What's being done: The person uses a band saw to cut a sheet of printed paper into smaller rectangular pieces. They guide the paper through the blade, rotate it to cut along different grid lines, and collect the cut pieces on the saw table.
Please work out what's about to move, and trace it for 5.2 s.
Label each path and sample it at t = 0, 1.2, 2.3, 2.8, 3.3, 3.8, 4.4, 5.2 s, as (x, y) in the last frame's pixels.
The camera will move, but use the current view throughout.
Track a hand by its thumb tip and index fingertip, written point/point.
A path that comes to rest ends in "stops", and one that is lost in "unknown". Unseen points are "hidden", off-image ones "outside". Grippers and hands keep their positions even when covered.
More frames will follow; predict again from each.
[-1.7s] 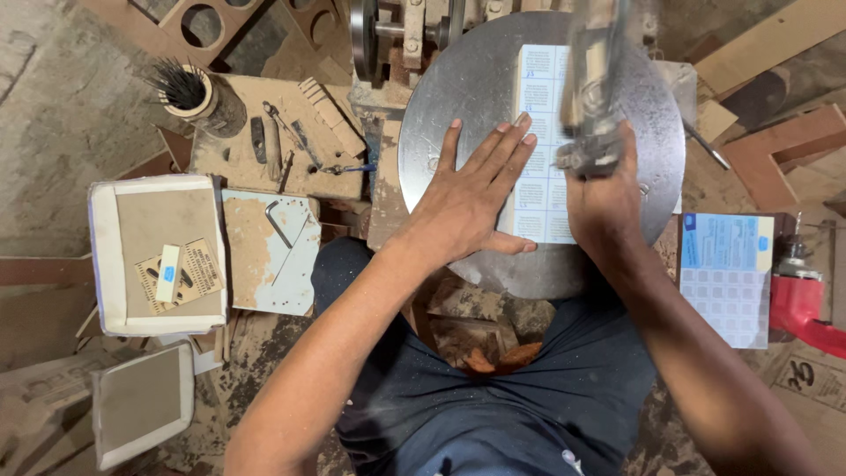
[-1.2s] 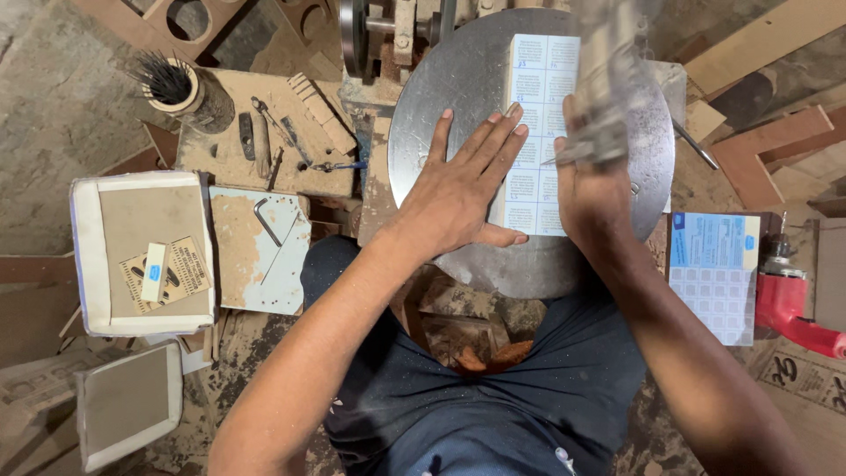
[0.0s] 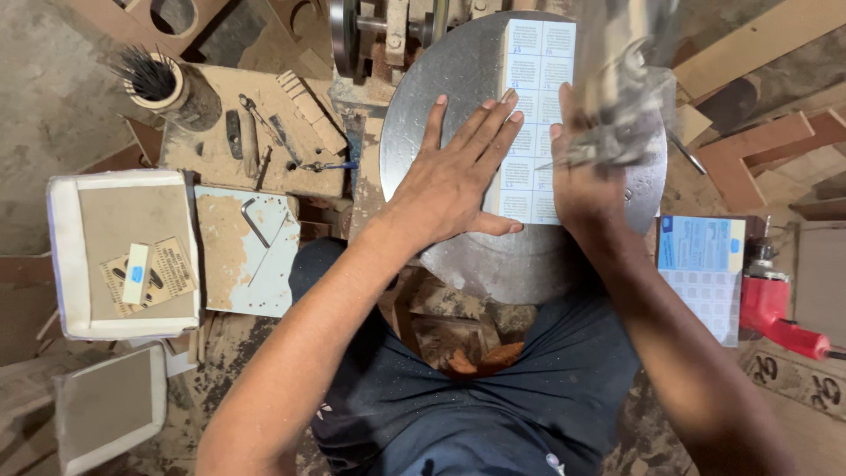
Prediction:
printed paper-covered block (main strip): (537, 123) (536, 110) (540, 99) (541, 92) (533, 85) (537, 87) (540, 79) (482, 169)
left hand: (518, 240)/(514, 114) (527, 225)/(529, 110) (526, 220)/(546, 112) (530, 211)/(549, 105) (521, 212)/(539, 105) (523, 211)/(540, 105) (531, 203)/(547, 99) (497, 254)/(498, 177)
right hand: (556, 152)/(593, 103) (559, 131)/(570, 88) (578, 104)/(611, 67) (586, 98)/(616, 53) (581, 102)/(603, 58) (588, 92)/(612, 60) (573, 101)/(557, 70) (624, 167)/(667, 124)

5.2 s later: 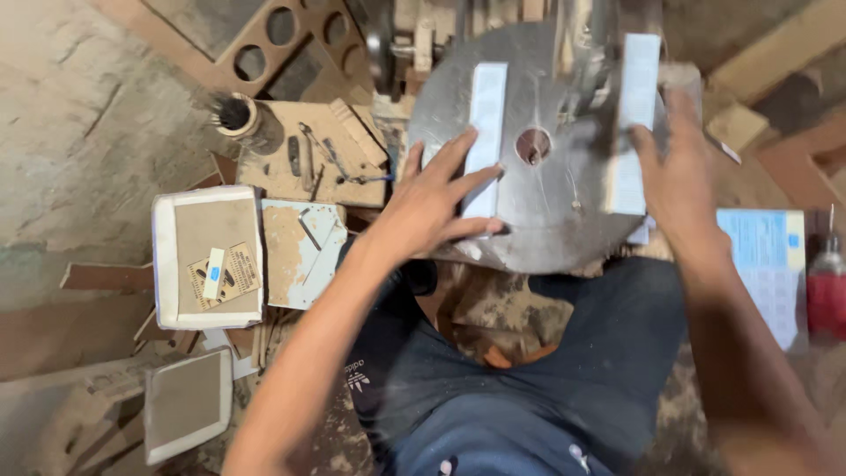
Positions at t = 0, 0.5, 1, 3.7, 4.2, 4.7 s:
printed paper-covered block (main strip): (484, 145) (443, 211) (476, 227) hidden (524, 204) (541, 220)
white-edged cardboard tray with label: (208, 258) (208, 258) (208, 258) (238, 266) (267, 262) (249, 263)
left hand: (502, 224)/(500, 152) (465, 222)/(474, 182) (528, 251)/(521, 201) (315, 284)/(300, 272) (337, 272)/(325, 256) (344, 263)/(323, 246)
right hand: (634, 143)/(675, 97) (612, 228)/(602, 218) (649, 259)/(655, 240) unknown

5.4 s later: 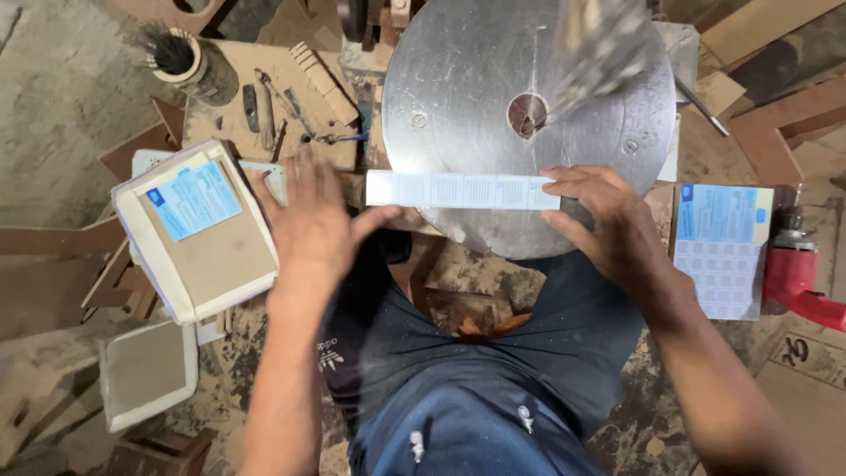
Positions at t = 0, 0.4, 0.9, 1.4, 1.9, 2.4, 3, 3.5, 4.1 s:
printed paper-covered block (main strip): (463, 192) (467, 167) (462, 151) (461, 150) (461, 147) (462, 145) (461, 143) (462, 142) (466, 138)
left hand: (408, 210)/(328, 142) (498, 191)/(507, 151) (494, 178)/(509, 142) (496, 174)/(508, 137) (497, 173)/(509, 135) (495, 172)/(508, 132) (495, 169)/(507, 129) stops
right hand: (548, 220)/(551, 194) (547, 196)/(549, 168) (543, 179)/(546, 150) (543, 178)/(544, 143) (541, 175)/(543, 142) (542, 174)/(548, 144) (541, 172)/(546, 140) (545, 168)/(550, 138) (548, 169)/(548, 137)

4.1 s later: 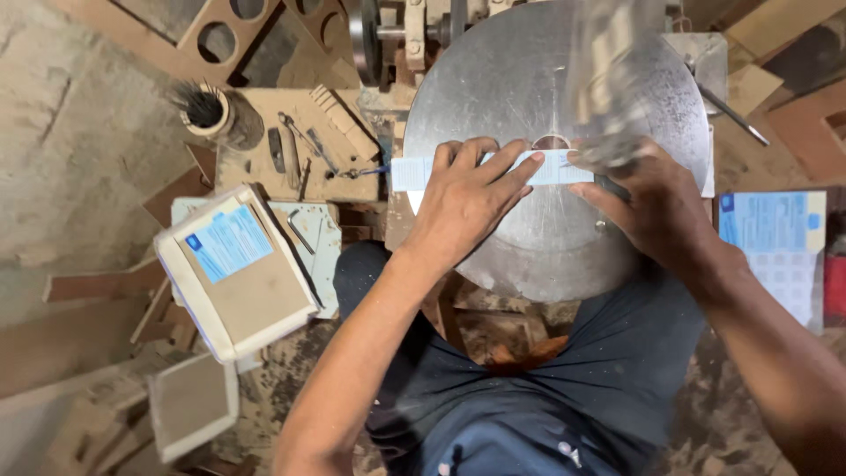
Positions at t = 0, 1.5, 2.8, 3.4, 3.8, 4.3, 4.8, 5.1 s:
printed paper-covered block (main strip): (492, 169) (483, 162) (529, 181) (531, 178) (532, 175) (535, 173) stops
left hand: (527, 193)/(538, 155) (527, 191)/(531, 151) (517, 204)/(525, 171) (516, 202)/(525, 168) (515, 200)/(524, 166) (517, 197)/(526, 163) stops

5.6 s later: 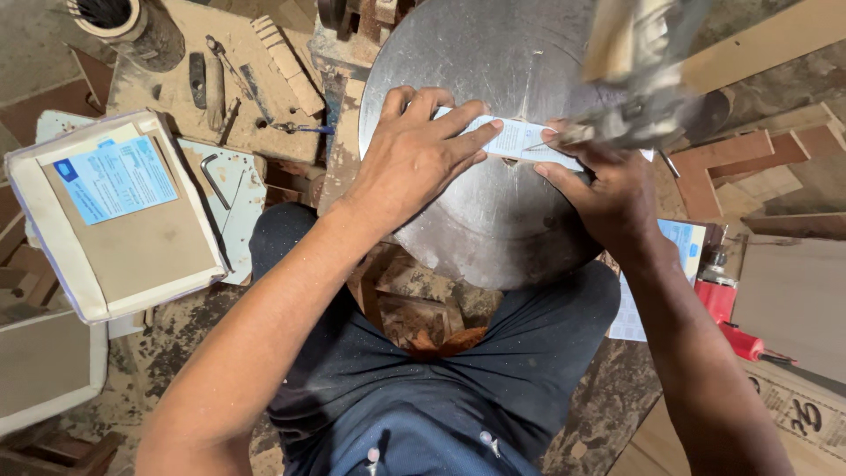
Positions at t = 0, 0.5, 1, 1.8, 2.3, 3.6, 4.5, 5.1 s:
printed paper-covered block (main strip): (502, 136) (497, 133) (497, 128) (507, 169) (507, 159) (506, 156) (504, 145) (505, 145)
left hand: (482, 160)/(497, 126) (482, 159)/(495, 125) (480, 153)/(492, 120) (483, 190)/(501, 151) (486, 184)/(501, 143) (486, 179)/(502, 136) (486, 172)/(502, 129) (485, 168)/(500, 126)
right hand: (541, 172)/(549, 144) (541, 167)/(559, 137) (542, 165)/(552, 133) (534, 202)/(541, 163) (536, 194)/(542, 157) (536, 189)/(545, 152) (537, 182)/(547, 147) (535, 182)/(540, 147)

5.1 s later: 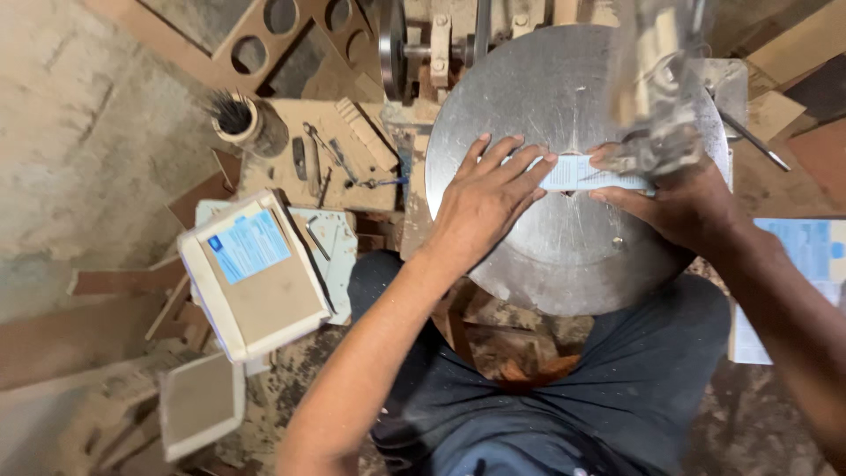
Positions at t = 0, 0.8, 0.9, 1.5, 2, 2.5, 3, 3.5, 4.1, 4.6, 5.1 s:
printed paper-covered block (main strip): (560, 172) (556, 169) (556, 172) (562, 226) (564, 208) (568, 196) (564, 194) (565, 192) (565, 187) stops
left hand: (542, 196)/(552, 157) (539, 194)/(550, 157) (540, 195)/(551, 158) (544, 232)/(553, 191) (546, 230)/(550, 191) (552, 219)/(554, 178) (552, 218)/(554, 176) (553, 215)/(554, 173) (552, 211)/(553, 169) stops
right hand: (597, 202)/(597, 169) (598, 197)/(603, 176) (597, 200)/(606, 176) (604, 231)/(602, 189) (606, 232)/(611, 196) (606, 223)/(609, 191) (608, 222)/(611, 190) (607, 220)/(611, 188) (607, 216)/(612, 183) (611, 215)/(618, 184) (611, 210)/(620, 184)

